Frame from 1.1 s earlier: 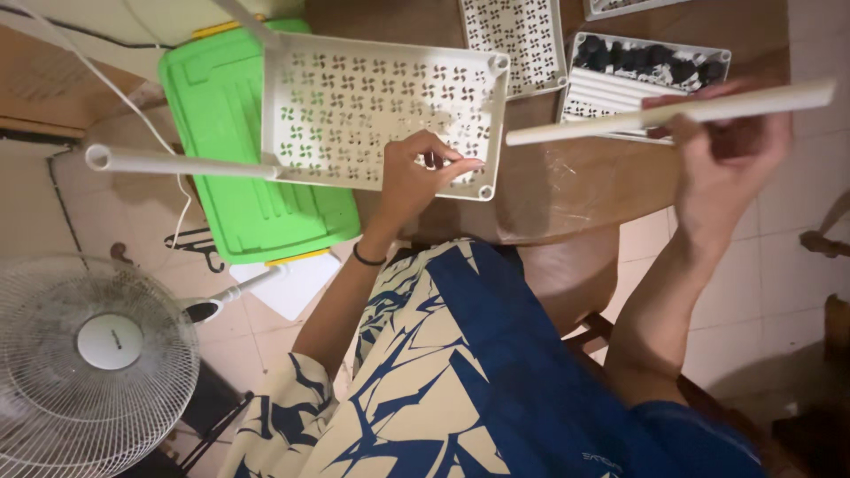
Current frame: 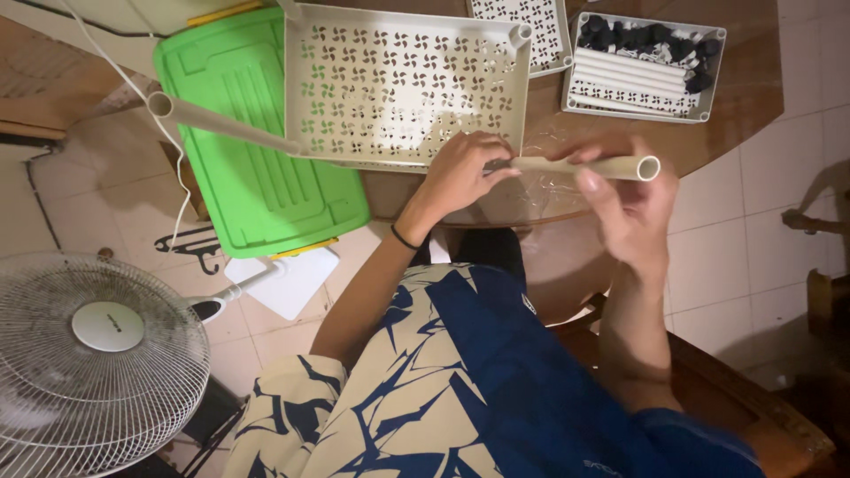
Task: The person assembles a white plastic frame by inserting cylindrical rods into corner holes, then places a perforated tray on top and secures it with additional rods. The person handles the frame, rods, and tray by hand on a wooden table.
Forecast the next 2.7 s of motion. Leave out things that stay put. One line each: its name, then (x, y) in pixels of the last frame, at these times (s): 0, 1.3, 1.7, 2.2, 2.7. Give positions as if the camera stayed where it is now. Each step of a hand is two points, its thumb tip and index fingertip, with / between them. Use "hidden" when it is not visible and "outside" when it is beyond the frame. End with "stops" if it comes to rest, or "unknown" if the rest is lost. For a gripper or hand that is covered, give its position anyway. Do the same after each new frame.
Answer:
white plastic rod: (584, 167) (598, 139) (590, 168) (590, 159) (592, 145)
left hand: (517, 176)/(506, 162) (517, 172)/(510, 159) (515, 168)/(513, 153) (521, 172)/(519, 153) (524, 175)/(524, 153)
right hand: (582, 174)/(581, 162) (536, 147)/(539, 149) (542, 155)/(552, 158) (553, 141)/(556, 152) (548, 171)/(569, 167)

